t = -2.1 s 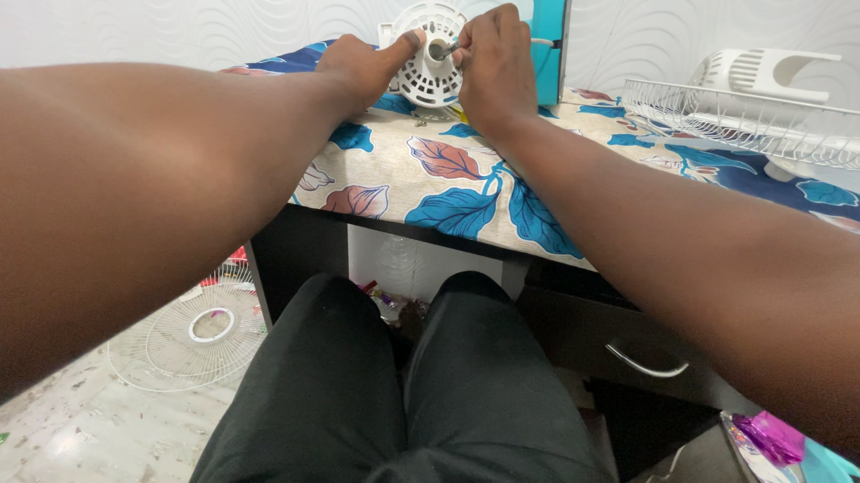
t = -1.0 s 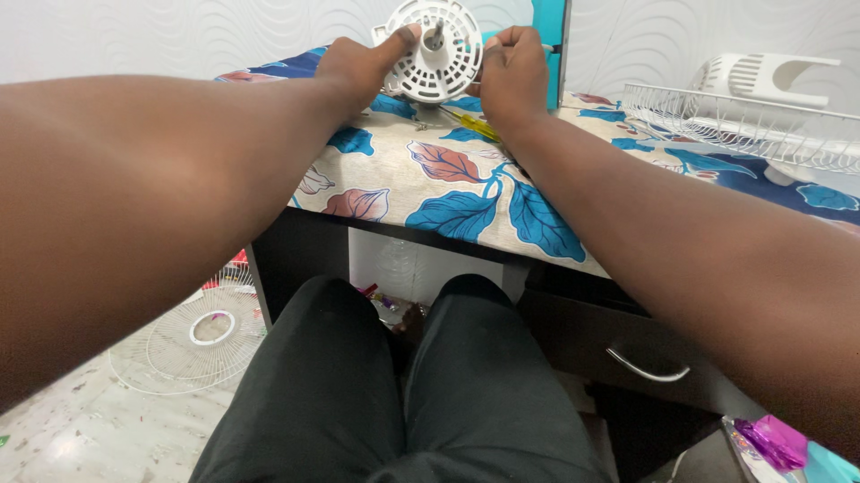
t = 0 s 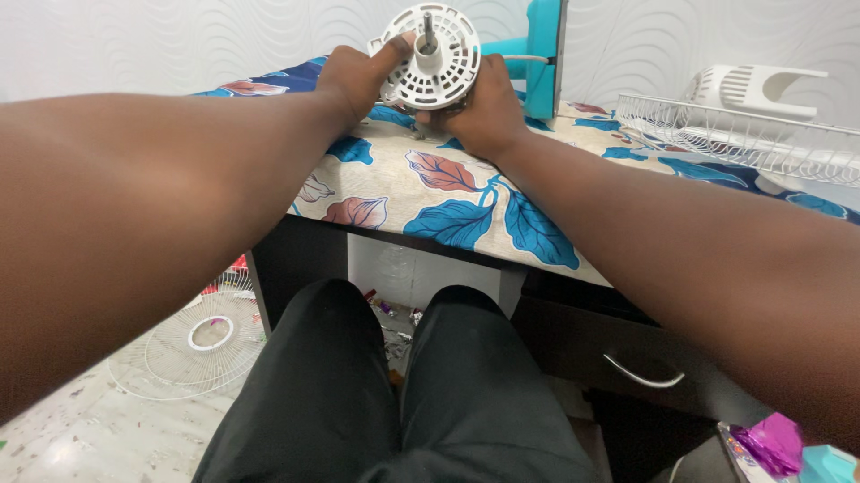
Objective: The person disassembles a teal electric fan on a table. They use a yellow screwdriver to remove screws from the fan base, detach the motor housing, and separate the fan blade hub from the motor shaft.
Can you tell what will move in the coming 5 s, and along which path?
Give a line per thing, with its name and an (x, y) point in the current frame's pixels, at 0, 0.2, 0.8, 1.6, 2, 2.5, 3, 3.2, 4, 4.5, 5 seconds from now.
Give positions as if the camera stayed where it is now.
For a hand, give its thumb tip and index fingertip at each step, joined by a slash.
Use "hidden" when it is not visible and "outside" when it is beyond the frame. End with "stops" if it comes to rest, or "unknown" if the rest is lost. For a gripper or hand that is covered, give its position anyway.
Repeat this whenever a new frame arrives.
teal fan with white motor housing: (429, 58) (432, 60) (442, 64) (439, 61) (445, 70) stops
left hand: (408, 43)/(386, 85) (411, 39)/(382, 80) (452, 127)/(413, 21) (448, 126)/(404, 11) (436, 122)/(411, 18) (428, 111)/(392, 13) (423, 107)/(398, 28) (415, 109)/(398, 33) (400, 93)/(397, 7) (402, 88)/(408, 26) (401, 88)/(417, 43)
right hand: (420, 121)/(454, 65) (427, 116)/(459, 64) (439, 115)/(474, 73) (435, 116)/(456, 77) (432, 123)/(452, 80) (492, 70)/(486, 65) (468, 74)/(474, 80) (470, 72)/(475, 79) (477, 67)/(479, 72) (479, 64)/(495, 59) (468, 75)/(488, 53)

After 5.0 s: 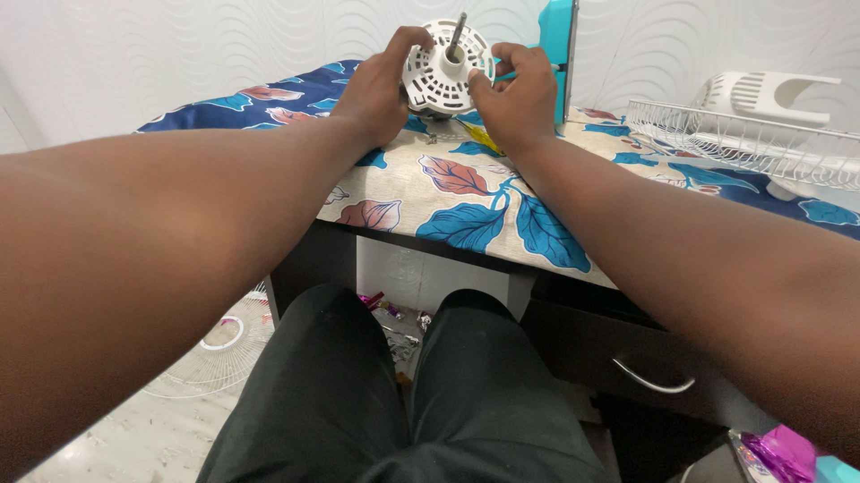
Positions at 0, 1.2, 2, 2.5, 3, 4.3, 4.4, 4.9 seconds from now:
right hand: (476, 75)/(495, 53) (474, 69)/(495, 48) (483, 69)/(500, 44) (501, 43)/(514, 32) (486, 45)/(492, 38) (476, 50)/(483, 42) (484, 53)/(494, 41) (484, 129)/(491, 125)

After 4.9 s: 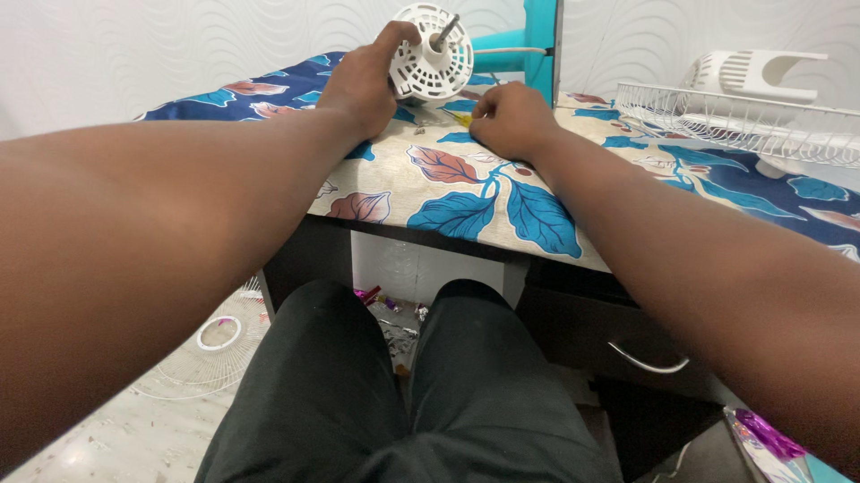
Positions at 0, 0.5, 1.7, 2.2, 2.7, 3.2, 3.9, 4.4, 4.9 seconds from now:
yellow screwdriver: (462, 119) (504, 61) (503, 71) (501, 73) (499, 71) (482, 69) (501, 60) stops
right hand: (475, 121)/(482, 117) (519, 55)/(526, 52) (494, 74)/(503, 60) (486, 71)/(501, 65) (492, 80)/(496, 61) (488, 58)/(505, 65) (504, 57)/(512, 52) (503, 52)/(511, 55) (503, 52)/(517, 44)

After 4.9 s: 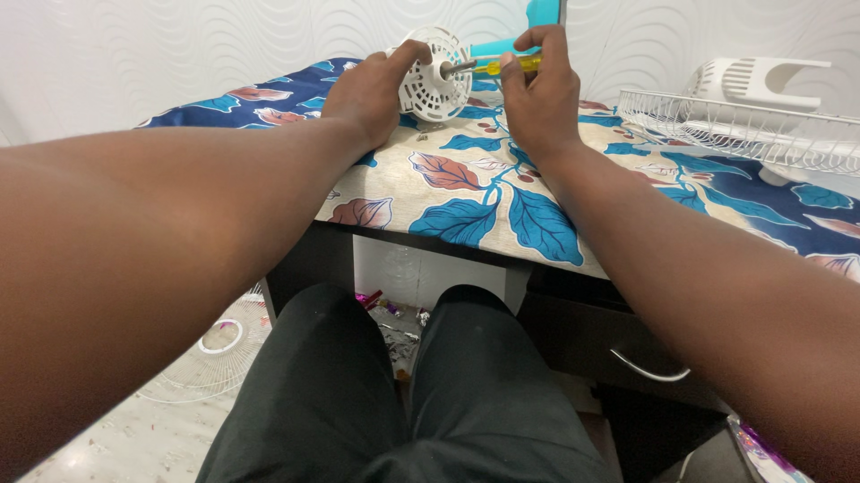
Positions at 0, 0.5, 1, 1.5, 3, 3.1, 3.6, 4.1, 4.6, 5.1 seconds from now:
left hand: (390, 90)/(423, 60) (393, 92)/(425, 61) (394, 93)/(426, 63) (394, 90)/(424, 61) (394, 96)/(418, 58) (391, 92)/(413, 49) (384, 96)/(400, 39) (383, 93)/(408, 43) (375, 95)/(404, 43) (381, 93)/(391, 27)
right hand: (506, 59)/(520, 51) (507, 45)/(524, 73) (517, 42)/(523, 72) (507, 46)/(526, 78) (498, 64)/(517, 58) (494, 61)/(518, 68) (505, 55)/(522, 74) (502, 60)/(518, 66) (494, 66)/(508, 52) (501, 58)/(516, 59)

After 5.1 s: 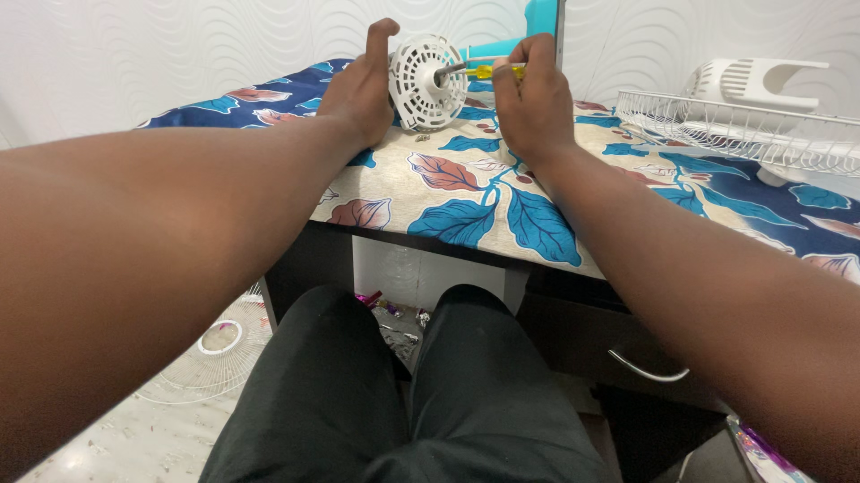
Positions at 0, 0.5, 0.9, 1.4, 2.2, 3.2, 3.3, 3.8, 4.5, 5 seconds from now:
teal fan with white motor housing: (429, 82) (426, 80) (425, 83) (425, 83) (432, 71) (438, 78) (440, 78) (446, 80) (448, 77) (449, 72)
yellow screwdriver: (490, 72) (490, 67) (487, 70) (484, 74) (511, 50) hidden hidden (482, 121) hidden hidden
left hand: (380, 92)/(390, 27) (374, 95)/(382, 33) (375, 96)/(383, 36) (373, 95)/(382, 37) (392, 91)/(386, 53) (397, 91)/(390, 58) (397, 89)/(389, 59) (402, 92)/(395, 67) (414, 110)/(403, 53) (436, 120)/(405, 42)
right hand: (500, 57)/(515, 58) (493, 57)/(513, 57) (495, 58)/(514, 66) (486, 57)/(514, 88) (515, 65)/(511, 45) (461, 126)/(489, 66) (459, 129)/(489, 63) (448, 139)/(495, 48) (440, 134)/(495, 65) (441, 129)/(495, 64)

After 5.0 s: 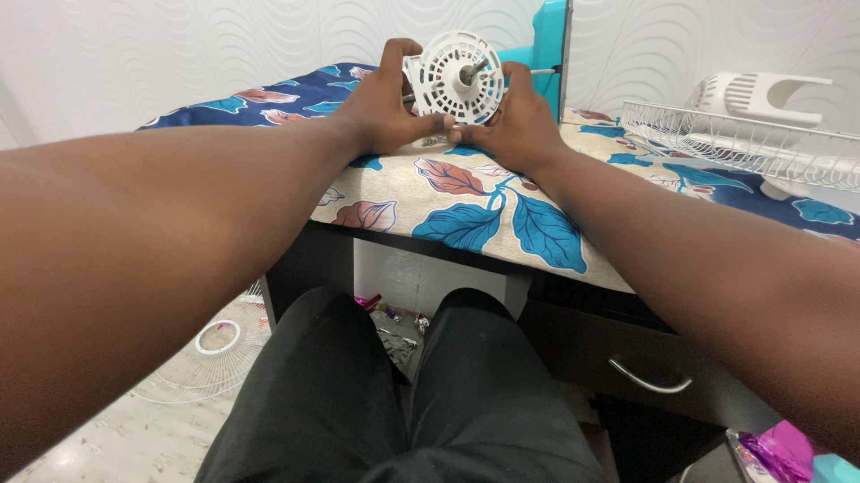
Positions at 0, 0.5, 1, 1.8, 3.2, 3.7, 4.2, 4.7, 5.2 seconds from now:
teal fan with white motor housing: (458, 79) (457, 79) (456, 80) (436, 90) (439, 85) (432, 68) (445, 88) (454, 91) (456, 92)
small metal screw: hidden hidden (430, 143) (430, 143) (432, 144) (441, 112) (446, 99) stops
left hand: (443, 126)/(414, 49) (437, 99)/(418, 48) (434, 98)/(412, 52) (419, 104)/(392, 60) (425, 106)/(394, 108) (424, 91)/(393, 113) (441, 109)/(401, 119) (448, 112)/(409, 116) (450, 113)/(413, 117)
right hand: (449, 136)/(504, 72) (448, 137)/(497, 65) (449, 139)/(498, 66) (453, 145)/(453, 142) (444, 149)/(434, 141) (442, 110)/(445, 107) (451, 99)/(450, 97) (459, 102)/(455, 102) (455, 100)/(459, 99)

